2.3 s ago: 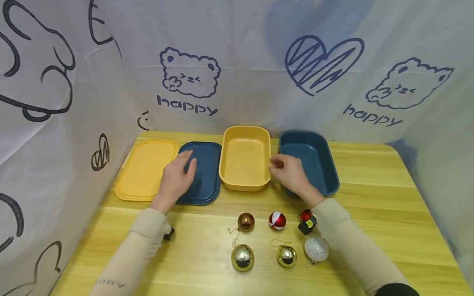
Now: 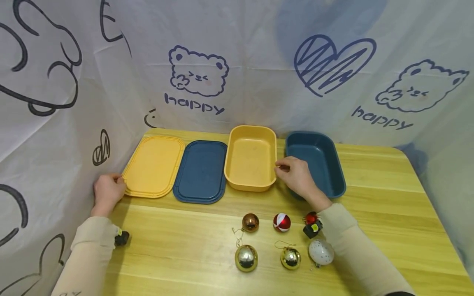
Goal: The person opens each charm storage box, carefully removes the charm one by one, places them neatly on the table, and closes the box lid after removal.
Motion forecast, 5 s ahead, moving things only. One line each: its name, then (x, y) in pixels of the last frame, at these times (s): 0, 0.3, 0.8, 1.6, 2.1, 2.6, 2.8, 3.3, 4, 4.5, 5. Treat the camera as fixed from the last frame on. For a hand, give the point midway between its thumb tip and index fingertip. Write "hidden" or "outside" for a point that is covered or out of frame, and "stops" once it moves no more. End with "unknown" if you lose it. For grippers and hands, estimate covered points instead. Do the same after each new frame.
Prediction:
yellow plastic lid: (154, 167) (154, 166) (153, 165) (160, 157) (164, 141) (172, 138) (176, 139) (184, 140) (199, 140) (210, 140) (215, 142)
left hand: (126, 180) (127, 175) (124, 180) (133, 167) (134, 155) (141, 150) (145, 149) (154, 146) (166, 143) (176, 143) (180, 145)
right hand: (272, 165) (272, 165) (272, 165) (272, 166) (272, 165) (272, 165) (272, 165) (272, 166) (260, 158) (250, 151) (243, 149)

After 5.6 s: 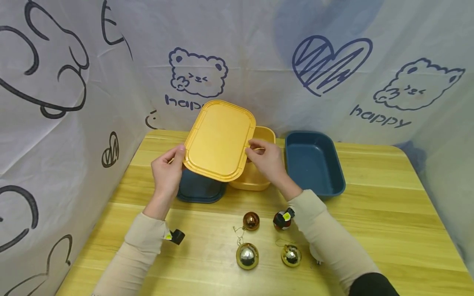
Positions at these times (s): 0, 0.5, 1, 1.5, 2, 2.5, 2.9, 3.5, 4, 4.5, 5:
yellow plastic lid: (220, 141) (223, 138) (221, 139) (229, 139) (235, 142) (238, 141) (240, 140) (237, 137) (234, 134) (238, 134) (243, 137)
left hand: (185, 145) (194, 146) (196, 149) (206, 150) (215, 151) (218, 151) (221, 151) (226, 152) (226, 152) (232, 157) (224, 155)
right hand: (244, 146) (248, 146) (245, 140) (230, 121) (224, 113) (221, 115) (222, 117) (230, 113) (229, 114) (237, 113) (258, 119)

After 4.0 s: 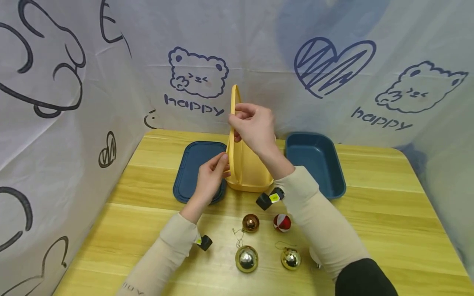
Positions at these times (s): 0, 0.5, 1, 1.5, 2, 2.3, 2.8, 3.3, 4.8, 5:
yellow plastic lid: (235, 136) (238, 135) (244, 138) (248, 144) (247, 150) (247, 153) (248, 154) stops
right hand: (230, 115) (238, 114) (259, 121) (271, 132) (272, 142) (270, 144) stops

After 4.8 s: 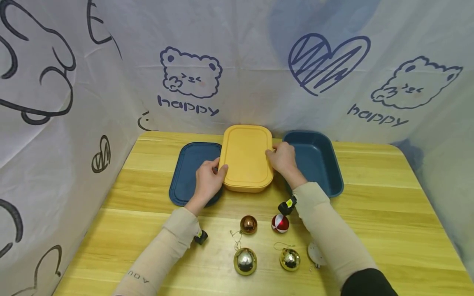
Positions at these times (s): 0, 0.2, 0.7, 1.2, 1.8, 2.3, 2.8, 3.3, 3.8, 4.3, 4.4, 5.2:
left hand: (223, 160) (223, 160) (223, 160) (223, 160) (223, 160) (223, 160) (223, 161) (217, 160) (186, 162) (174, 169) stops
right hand: (265, 147) (266, 147) (265, 147) (267, 146) (295, 145) (322, 150) (332, 156) stops

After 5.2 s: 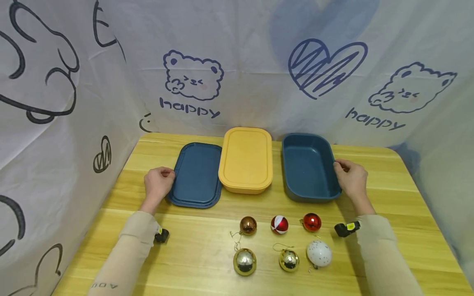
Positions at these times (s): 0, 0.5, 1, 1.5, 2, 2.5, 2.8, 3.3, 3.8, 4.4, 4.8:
dark blue plastic lid: (196, 174) (195, 174) (193, 174) (190, 169) (192, 165) (198, 158) (207, 156) (221, 155) (236, 156) (252, 158) (258, 159)
left hand: (175, 170) (175, 170) (172, 170) (168, 166) (169, 159) (175, 152) (183, 151) (196, 150) (211, 151) (225, 151) (230, 152)
right hand: (329, 160) (329, 160) (329, 160) (329, 160) (329, 161) (330, 161) (329, 161) (330, 161) (329, 161) (328, 156) (310, 147)

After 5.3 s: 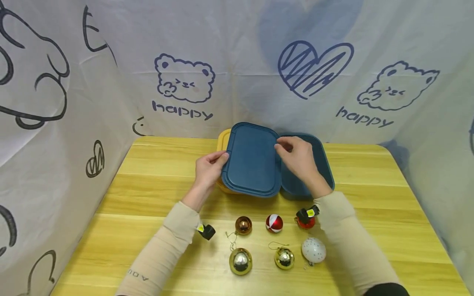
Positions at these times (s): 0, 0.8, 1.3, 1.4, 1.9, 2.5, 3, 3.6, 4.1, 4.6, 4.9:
dark blue plastic lid: (252, 160) (255, 164) (257, 164) (257, 164) (256, 163) (258, 165) (259, 162) (256, 153) (250, 148) stops
left hand: (227, 152) (232, 155) (234, 155) (234, 156) (232, 156) (235, 157) (238, 155) (237, 157) (241, 157) (237, 159) (234, 158)
right hand: (273, 143) (237, 141) (233, 141) (233, 141) (231, 145) (236, 148) (239, 142) (243, 136) (247, 129) (257, 128) (265, 129)

